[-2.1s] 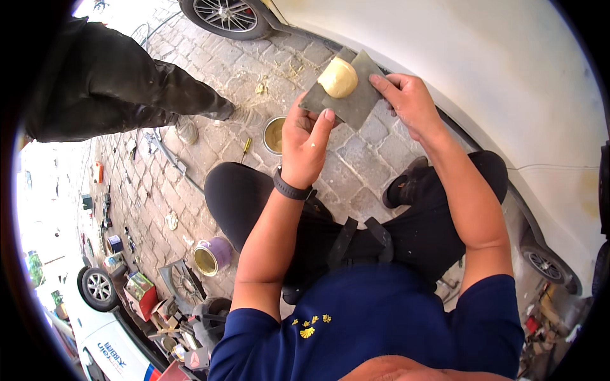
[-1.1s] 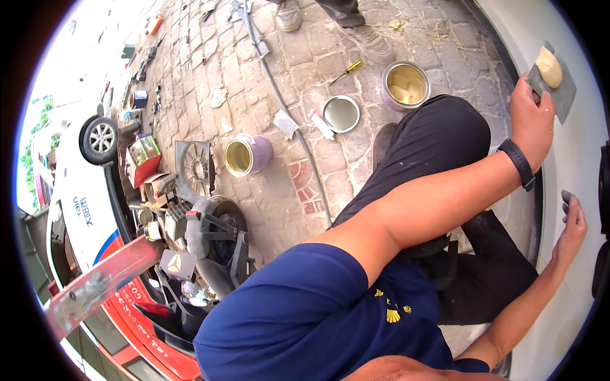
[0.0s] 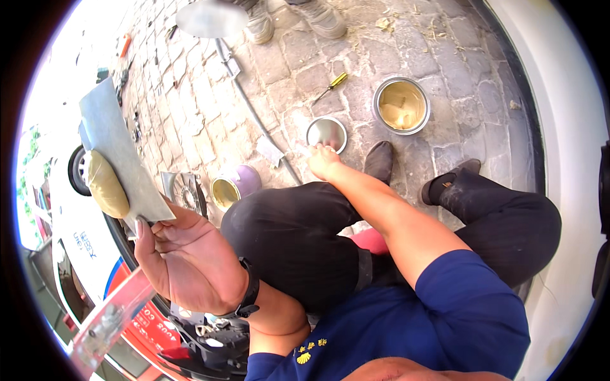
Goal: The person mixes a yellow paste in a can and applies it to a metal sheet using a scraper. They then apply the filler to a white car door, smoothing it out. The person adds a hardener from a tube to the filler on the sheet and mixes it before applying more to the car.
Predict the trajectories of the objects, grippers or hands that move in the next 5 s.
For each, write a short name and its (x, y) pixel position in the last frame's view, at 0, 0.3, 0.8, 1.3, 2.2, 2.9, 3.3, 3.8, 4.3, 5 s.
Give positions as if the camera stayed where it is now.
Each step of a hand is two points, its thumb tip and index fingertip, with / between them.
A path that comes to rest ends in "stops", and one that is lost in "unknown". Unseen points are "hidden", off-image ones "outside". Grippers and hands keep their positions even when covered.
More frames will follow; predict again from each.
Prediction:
metal scraper sheet: (119, 157) (153, 112) (548, 104) (540, 235) (533, 259) (534, 263) (533, 260) (534, 256) (534, 255) (534, 242)
red and white hardener tube: (304, 150) (301, 114) hidden hidden hidden hidden hidden hidden hidden hidden
left hand: (137, 233)/(125, 201) (158, 209)/(156, 197) (511, 132)/(504, 103) (527, 237)/(535, 222) (525, 258)/(532, 245) (526, 262)/(534, 248) (524, 262)/(533, 245) (525, 259)/(533, 242) (525, 257)/(534, 238) (522, 241)/(533, 228)
right hand: (310, 164)/(312, 161) (307, 131)/(310, 124) (596, 215)/(591, 210) (577, 306)/(581, 291) unknown

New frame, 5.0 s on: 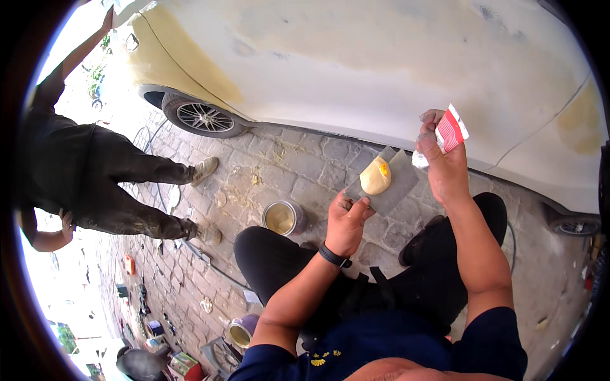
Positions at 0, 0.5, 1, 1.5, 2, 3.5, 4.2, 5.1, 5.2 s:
metal scraper sheet: (383, 184) (386, 186) (384, 191) (384, 192) (383, 190) (338, 159) (364, 168) (335, 185) (345, 198)
metal scraper sheet: (386, 155) (391, 157) hidden hidden hidden hidden (367, 131) (362, 170) (362, 166)
red and white hardener tube: (441, 137) (446, 152) (430, 156) (429, 154) (436, 142) (461, 292) hidden hidden hidden
left hand: (366, 199)/(364, 183) (368, 201)/(368, 184) (371, 205)/(371, 188) (370, 206)/(371, 188) (371, 204)/(368, 186) (308, 185)/(308, 187) (337, 193)/(338, 179) (335, 199)/(338, 199) (339, 204)/(338, 207)
right hand: (427, 129)/(422, 120) (456, 127)/(441, 155) (445, 123)/(428, 161) (441, 123)/(426, 159) (453, 115)/(427, 151) (469, 296)/(467, 298) (427, 194)/(415, 177) (368, 163)/(372, 173) (372, 162)/(373, 168)

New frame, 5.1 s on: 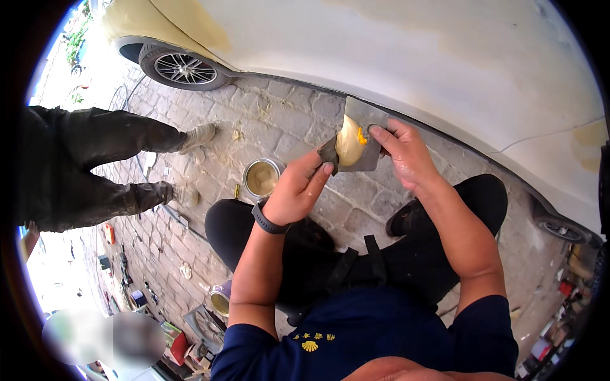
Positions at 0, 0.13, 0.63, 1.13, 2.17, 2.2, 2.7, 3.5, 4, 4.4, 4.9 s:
metal scraper sheet: (334, 150) (343, 167) (347, 173) (305, 138) (335, 144) (336, 145) (336, 146) (337, 147) (335, 150) (340, 124) (358, 125)
metal scraper sheet: (364, 135) (366, 132) (380, 137) (387, 132) (367, 134) (365, 133) (354, 149) (352, 150) (388, 149) (357, 145) (383, 131)
left hand: (332, 167)/(334, 167) (337, 173)/(334, 177) (316, 157)/(317, 171) (276, 144)/(288, 133) (314, 147)/(326, 139) (315, 147)/(327, 139) (315, 151)/(326, 148) (318, 150)/(326, 155) (302, 145)/(311, 136) (318, 149)/(323, 134) (341, 157)/(354, 131)
right hand: (372, 129)/(375, 141) (378, 128)/(378, 135) (385, 155)/(387, 144) (395, 135)/(409, 142) (383, 151)/(364, 139) (384, 148)/(366, 136) (379, 154)/(360, 144) (377, 152)/(359, 143) (392, 145)/(381, 140) (377, 131)/(368, 128) (394, 125)/(389, 125)

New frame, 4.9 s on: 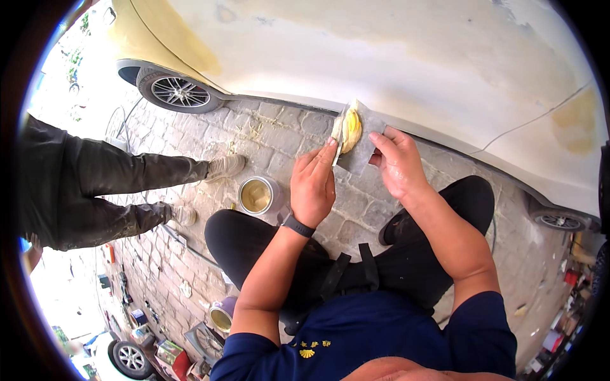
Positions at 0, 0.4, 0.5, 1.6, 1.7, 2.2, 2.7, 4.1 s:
metal scraper sheet: (339, 136) (339, 165) (339, 166) (312, 152) (326, 157) (315, 144) (324, 160) (330, 155)
metal scraper sheet: (363, 140) (360, 138) (364, 145) (376, 145) (408, 130) (374, 134) (352, 151) (366, 142)
left hand: (326, 167)/(335, 143) (310, 161)/(319, 160) (310, 160)/(321, 159) (282, 155)/(290, 147) (297, 157)/(307, 151) (291, 158)/(301, 155) (324, 172)/(320, 180) (325, 167)/(324, 169)
right hand: (373, 134)/(368, 134) (382, 148)/(370, 134) (377, 151)/(365, 137) (390, 140)/(381, 137) (415, 127)/(406, 124) (387, 127)/(378, 120) (360, 137)/(356, 140) (380, 129)/(372, 126)

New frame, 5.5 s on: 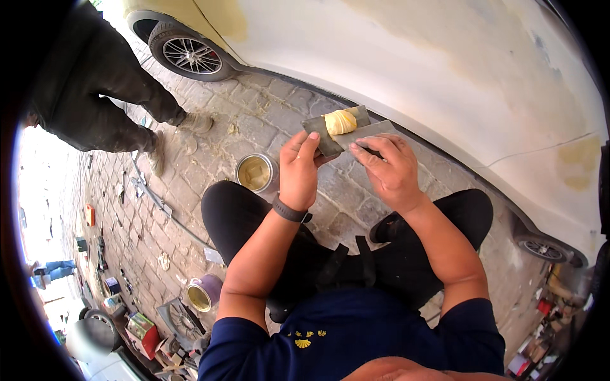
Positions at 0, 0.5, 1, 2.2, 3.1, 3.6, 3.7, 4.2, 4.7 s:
metal scraper sheet: (335, 129) (339, 132) (347, 138) (359, 150) (370, 126) (360, 139) (363, 145) (347, 133) (354, 131)
metal scraper sheet: (365, 136) (355, 143) (370, 131) (371, 134) (378, 137) (422, 114) (423, 122) (402, 147) (383, 142)
left hand: (315, 133)/(329, 131) (324, 138)/(334, 140) (329, 142)/(336, 150) (335, 142)/(338, 153) (340, 148)/(357, 129) (341, 144)/(341, 143) (337, 141)/(333, 154) (316, 130)/(328, 132) (336, 143)/(343, 141)
right hand: (369, 160)/(354, 149) (371, 156)/(355, 148) (381, 146)/(369, 134) (394, 146)/(384, 136) (400, 124)/(393, 121) (434, 124)/(427, 114) (437, 131)/(432, 116) (411, 137)/(404, 130) (395, 124)/(386, 125)

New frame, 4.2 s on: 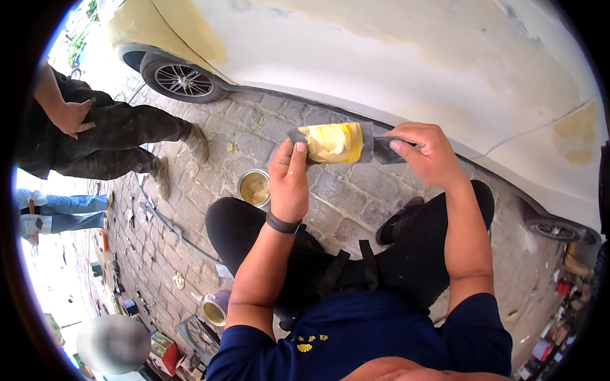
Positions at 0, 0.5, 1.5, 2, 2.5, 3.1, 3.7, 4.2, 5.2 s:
metal scraper sheet: (332, 143) (339, 140) (348, 163) (330, 135) (365, 166) (319, 139) (314, 136) (319, 135) (333, 145)
metal scraper sheet: (389, 150) (371, 146) (374, 139) (376, 131) (398, 110) (380, 139) (342, 150) (345, 143) (346, 141)
left hand: (301, 144)/(314, 144) (322, 154)/(330, 151) (319, 150)/(328, 159) (309, 148)/(322, 143) (343, 170)/(334, 181) (291, 139)/(305, 137) (293, 144)/(300, 147) (301, 146)/(311, 152) (315, 152)/(321, 162)
right hand: (396, 139)/(389, 132) (381, 127)/(373, 129) (383, 149)/(375, 136) (393, 120)/(384, 116) (417, 108)/(407, 104) (390, 134)/(388, 125) (352, 171)/(337, 164) (351, 164)/(338, 159) (363, 151)/(347, 145)

